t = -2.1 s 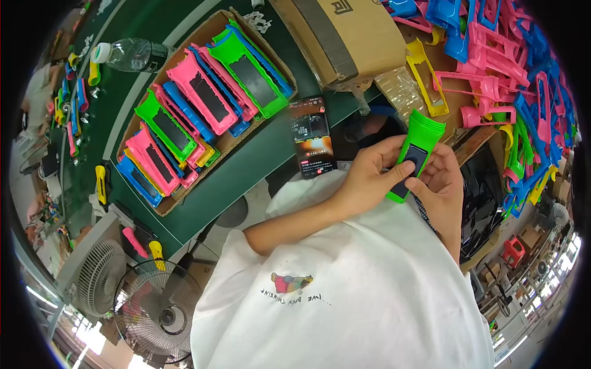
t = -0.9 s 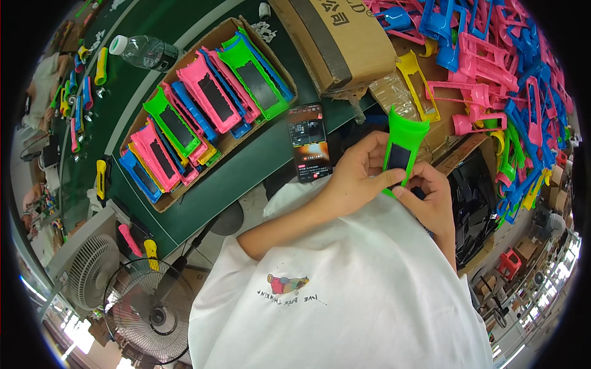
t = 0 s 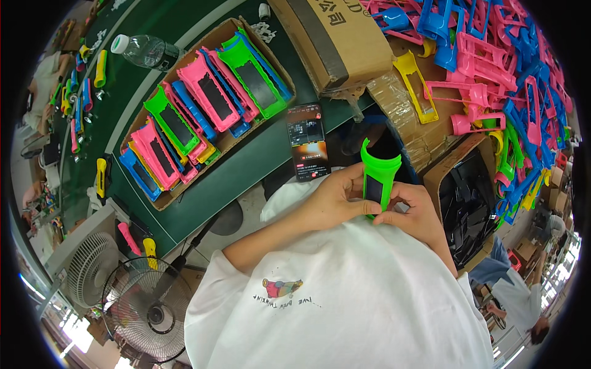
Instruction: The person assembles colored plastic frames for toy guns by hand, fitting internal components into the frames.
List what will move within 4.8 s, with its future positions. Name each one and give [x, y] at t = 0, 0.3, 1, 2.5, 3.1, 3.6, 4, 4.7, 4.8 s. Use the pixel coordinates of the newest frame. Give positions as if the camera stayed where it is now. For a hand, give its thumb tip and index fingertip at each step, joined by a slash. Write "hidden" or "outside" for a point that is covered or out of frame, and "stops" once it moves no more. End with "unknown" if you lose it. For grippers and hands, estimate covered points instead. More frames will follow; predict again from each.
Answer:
green plastic frame with black panel: [377, 180] [374, 176] [378, 197] [360, 205] [369, 204] [282, 167] [177, 96] [186, 96] [186, 96]
left hand: [379, 214]/[385, 176] [380, 209]/[383, 186] [373, 224]/[376, 204] [352, 233]/[361, 209] [356, 230]/[362, 206] [300, 204]/[287, 181] [202, 110]/[176, 103] [314, 137]/[317, 127] [374, 127]/[377, 112]
right hand: [375, 223]/[384, 208] [373, 224]/[384, 210] [366, 228]/[379, 217] [350, 243]/[360, 234] [350, 236]/[361, 229] [352, 220]/[356, 192] [355, 215]/[358, 199] [462, 189]/[477, 175] [456, 186]/[467, 170]

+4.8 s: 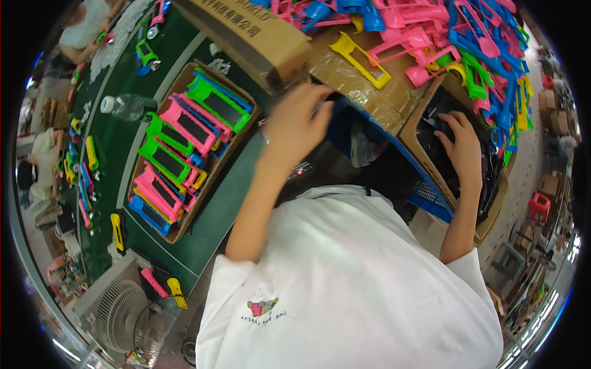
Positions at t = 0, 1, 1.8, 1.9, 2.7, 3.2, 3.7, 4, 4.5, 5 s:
yellow plastic frame: [360, 60] [360, 68] [391, 96] [395, 98] [356, 136] [345, 166] [367, 134] [367, 116] [372, 118] [367, 120]
black rectangular panel: hidden [446, 130] [447, 120] [438, 117] [398, 164] [372, 204] [389, 144] [387, 132] [388, 129] [380, 130]
left hand: [329, 106]/[328, 92] [387, 97]/[377, 78] [402, 119]/[390, 92] [397, 117]/[394, 94] [347, 145]/[350, 130] [337, 176]/[342, 161] [369, 155]/[366, 140] [373, 139]/[371, 125] [379, 135]/[373, 112] [373, 136]/[367, 117]
right hand: [441, 134]/[444, 114] [453, 140]/[457, 116] [451, 119]/[447, 103] [441, 114]/[436, 99] [403, 157]/[395, 153] [373, 207]/[375, 200] [386, 150]/[382, 147] [388, 132]/[386, 128] [393, 125]/[394, 123] [385, 129]/[387, 123]

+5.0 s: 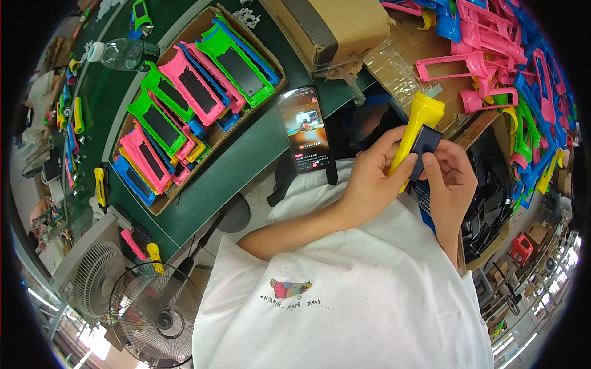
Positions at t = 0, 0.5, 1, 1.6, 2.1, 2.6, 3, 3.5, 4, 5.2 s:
yellow plastic frame: [415, 138] [412, 137] [412, 135] [420, 143] [414, 148] [399, 143] [354, 168] [137, 132] [166, 103] [169, 102]
black rectangular panel: [423, 152] [420, 155] [417, 155] [415, 159] [404, 162] [394, 162] [354, 182] [145, 135] [171, 107] [174, 108]
pink plastic frame: [451, 67] [451, 67] [451, 67] [451, 67] [451, 67] [451, 67] [451, 67] [451, 67] [451, 67] [434, 134]
left hand: [414, 158]/[413, 132] [413, 152]/[412, 131] [414, 148]/[413, 126] [412, 154]/[417, 132] [400, 158]/[403, 140] [397, 165]/[389, 131] [368, 199]/[354, 162] [151, 127]/[129, 127] [186, 111]/[175, 108] [405, 149]/[412, 135]
right hand: [429, 155]/[431, 147] [426, 156]/[425, 147] [422, 155]/[423, 149] [411, 164]/[426, 129] [410, 156]/[433, 139] [393, 185]/[397, 168] [359, 203]/[376, 198] [371, 211]/[372, 190] [471, 174]/[479, 168] [481, 157]/[485, 149]

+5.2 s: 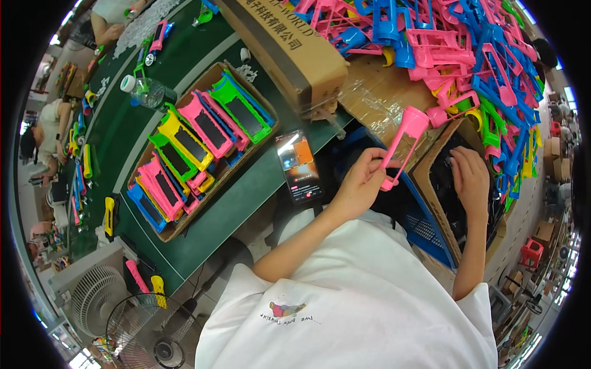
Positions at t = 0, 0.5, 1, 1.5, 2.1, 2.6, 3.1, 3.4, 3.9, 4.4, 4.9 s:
pink plastic frame: [403, 148] [368, 209] [354, 218] [352, 208] [350, 207] [348, 212] [347, 209] stops
black rectangular panel: hidden [457, 223] [381, 238] [354, 220] [351, 218] [345, 220] [343, 217] stops
left hand: [383, 168]/[387, 156] [353, 218]/[361, 213] [344, 223]/[350, 224] [350, 219]/[354, 205] [350, 219]/[351, 200] [345, 216]/[349, 201] [343, 212]/[347, 204] [344, 214]/[346, 205] [339, 212]/[343, 202] [342, 211]/[345, 203] [344, 214]/[342, 204]
right hand: [454, 161]/[456, 152] [469, 219]/[461, 209] [395, 223]/[374, 222] [358, 216]/[357, 212] [355, 215]/[357, 211] [346, 218]/[354, 199] [344, 211]/[353, 202] [349, 210]/[357, 202] [344, 210]/[351, 202] [345, 210]/[354, 205] [349, 208]/[352, 198]

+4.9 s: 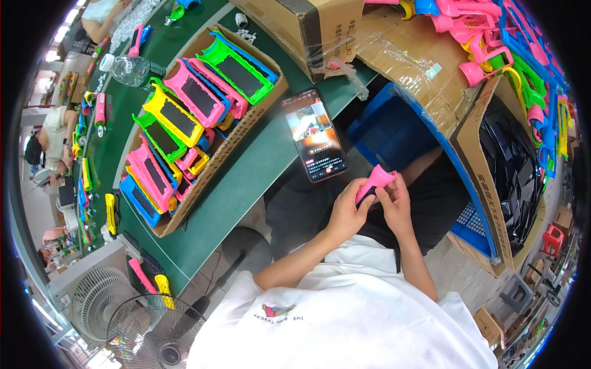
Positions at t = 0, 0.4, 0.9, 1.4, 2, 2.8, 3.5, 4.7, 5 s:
pink plastic frame: [373, 185] [363, 180] [359, 181] [365, 188] [133, 173] [149, 167] stops
black rectangular panel: [368, 195] [363, 187] [359, 186] [363, 195] [140, 181] hidden hidden hidden hidden
pink plastic frame: [486, 65] [486, 65] [486, 65] [486, 65] [486, 65] [486, 65] [489, 63] [377, 219] [374, 199]
black rectangular panel: hidden hidden hidden hidden hidden hidden hidden [505, 198] [378, 202]
left hand: [371, 195]/[369, 183] [368, 189]/[364, 174] [367, 196]/[362, 177] [369, 205]/[365, 185] [144, 169]/[126, 162] [268, 128]/[265, 116] [464, 80]/[451, 59] [378, 217]/[382, 215] [363, 194]/[368, 187]
right hand: [377, 188]/[380, 176] [364, 203]/[364, 192] [362, 209]/[366, 205] [362, 218]/[363, 208] [360, 209]/[360, 201] [511, 174]/[519, 159] [495, 154]/[499, 147] [492, 198]/[492, 193] [383, 212]/[383, 210]

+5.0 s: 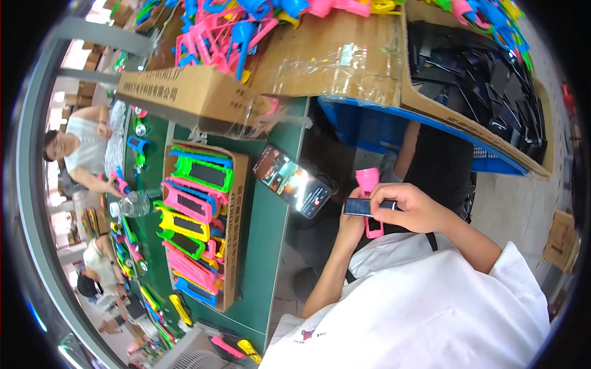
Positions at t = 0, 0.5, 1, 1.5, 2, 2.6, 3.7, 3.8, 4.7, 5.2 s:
pink plastic frame: [370, 201] [354, 170] [354, 167] [354, 167] [354, 168] [354, 167] [364, 169] [364, 167] [347, 164] [344, 161]
black rectangular panel: [368, 207] [362, 168] [361, 171] [365, 168] [366, 170] [365, 171] [370, 178] [371, 176] [353, 164] [352, 162]
left hand: [365, 199]/[369, 189] [352, 168]/[351, 156] [353, 164]/[352, 154] [356, 161]/[355, 151] [358, 163]/[357, 153] [358, 162]/[357, 153] [363, 162]/[369, 155] [364, 161]/[368, 155] [358, 163]/[350, 153] [361, 163]/[348, 154]
right hand: [376, 213]/[377, 210] [365, 171]/[365, 169] [363, 174]/[365, 170] [368, 172]/[369, 167] [368, 173]/[370, 170] [368, 173]/[369, 169] [362, 159]/[365, 151] [363, 159]/[366, 151] [362, 177]/[365, 174] [362, 175]/[367, 171]

